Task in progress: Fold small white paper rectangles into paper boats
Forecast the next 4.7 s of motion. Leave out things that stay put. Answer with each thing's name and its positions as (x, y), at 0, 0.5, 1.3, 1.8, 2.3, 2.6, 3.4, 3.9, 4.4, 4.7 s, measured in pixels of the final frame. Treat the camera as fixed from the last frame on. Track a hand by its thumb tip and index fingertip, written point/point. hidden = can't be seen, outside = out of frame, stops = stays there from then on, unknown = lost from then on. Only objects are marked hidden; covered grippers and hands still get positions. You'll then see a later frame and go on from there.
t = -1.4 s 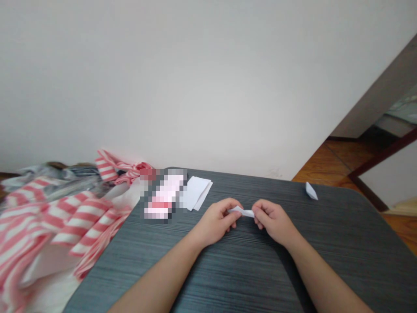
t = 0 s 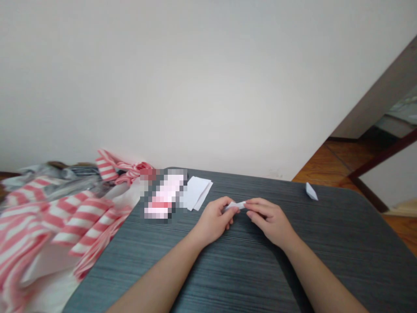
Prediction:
left hand: (239, 207)/(238, 213) (241, 213)/(240, 217) (241, 213)/(242, 217) (242, 215)/(243, 210) (240, 214)/(243, 218) stops
right hand: (249, 214)/(241, 209) (247, 211)/(245, 215) (250, 208)/(247, 214) (251, 207)/(249, 214) (248, 211)/(246, 213) (246, 212)/(245, 214) (247, 214)/(247, 220) (247, 213)/(249, 221) (247, 214)/(242, 214) (249, 214)/(242, 217)

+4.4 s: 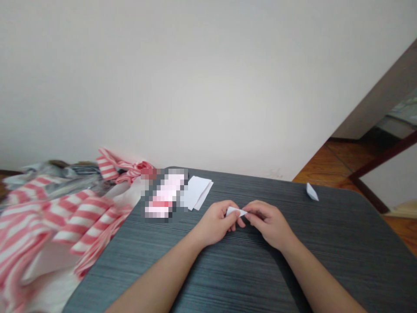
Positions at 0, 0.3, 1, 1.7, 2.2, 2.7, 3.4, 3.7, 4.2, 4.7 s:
left hand: (242, 213)/(242, 220) (243, 213)/(243, 219) (243, 212)/(242, 221) (242, 215)/(243, 221) (242, 216)/(243, 224) (242, 212)/(241, 220) (242, 212)/(242, 221) (241, 208)/(240, 215) (232, 196)/(249, 215) (244, 214)/(243, 215)
right hand: (247, 215)/(242, 215) (249, 215)/(242, 218) (249, 215)/(242, 222) (246, 216)/(247, 226) (245, 216)/(247, 225) (250, 213)/(252, 221) (248, 214)/(250, 223) (251, 214)/(243, 211) (256, 213)/(250, 213) (248, 213)/(248, 220)

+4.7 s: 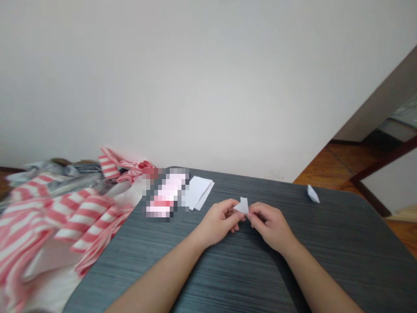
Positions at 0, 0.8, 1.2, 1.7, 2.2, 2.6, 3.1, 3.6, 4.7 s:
left hand: (245, 215)/(244, 216) (241, 210)/(241, 210) (241, 211)/(243, 216) (241, 215)/(245, 215) (243, 214)/(247, 218) (240, 208)/(242, 214) (240, 208)/(241, 213) (241, 212)/(242, 217) (243, 214)/(245, 219)
right hand: (249, 214)/(249, 221) (249, 215)/(252, 221) (254, 210)/(252, 220) (253, 211)/(255, 221) (254, 208)/(253, 216) (251, 213)/(244, 212) (249, 213)/(241, 210) (248, 215)/(243, 215) (249, 213)/(248, 205)

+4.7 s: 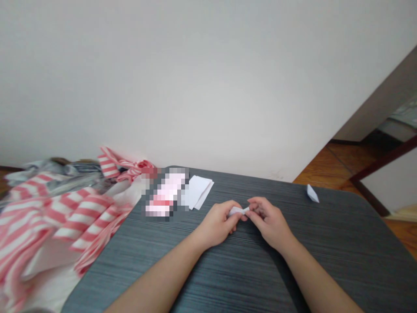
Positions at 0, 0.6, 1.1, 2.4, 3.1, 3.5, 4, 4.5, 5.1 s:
right hand: (248, 213)/(247, 205) (247, 213)/(246, 221) (248, 213)/(248, 220) (250, 215)/(243, 221) (249, 213)/(243, 216) (246, 217)/(246, 227) (245, 218)/(246, 229) (248, 217)/(248, 226) (248, 216)/(250, 225)

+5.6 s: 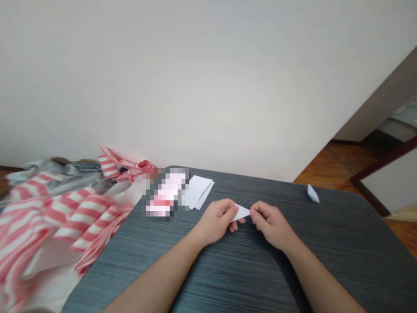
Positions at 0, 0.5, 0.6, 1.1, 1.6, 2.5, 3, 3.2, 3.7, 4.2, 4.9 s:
left hand: (242, 207)/(242, 218) (242, 214)/(244, 212) (243, 215)/(245, 215) (243, 213)/(244, 216) (247, 224)/(247, 223) (246, 219)/(247, 212) (246, 220)/(247, 212) (246, 220)/(247, 214) (247, 219)/(248, 212) (241, 211)/(244, 204) (243, 217)/(244, 214)
right hand: (251, 212)/(253, 221) (252, 211)/(255, 220) (252, 210)/(252, 218) (246, 216)/(246, 218) (245, 216)/(246, 216) (249, 215)/(246, 209) (247, 217)/(241, 209) (247, 218)/(242, 208) (249, 215)/(245, 207) (250, 214)/(242, 207) (248, 214)/(246, 211)

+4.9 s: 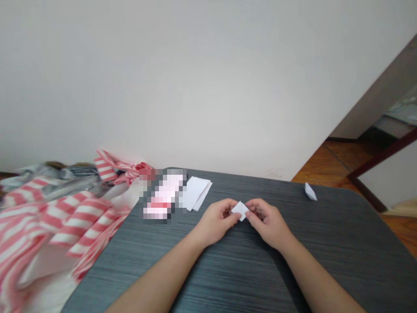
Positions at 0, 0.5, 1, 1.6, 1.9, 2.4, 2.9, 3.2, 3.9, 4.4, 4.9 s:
small folded white paper: (240, 210) (240, 213) (242, 219) (242, 219) (240, 214) (241, 215) (242, 213) (241, 213) (242, 211) (239, 217) (240, 218)
left hand: (242, 217)/(243, 213) (241, 217)/(241, 221) (243, 220)/(239, 229) (242, 221)/(239, 229) (241, 219)/(240, 225) (241, 214)/(240, 226) (240, 209)/(240, 223) stops
right hand: (247, 214)/(245, 210) (247, 214)/(250, 222) (246, 213)/(246, 220) (247, 213)/(248, 221) (246, 214)/(249, 223) (246, 214)/(250, 224) (247, 214)/(252, 224) (248, 214)/(252, 224) (247, 213)/(252, 223) (244, 219)/(247, 228) (243, 222)/(242, 221)

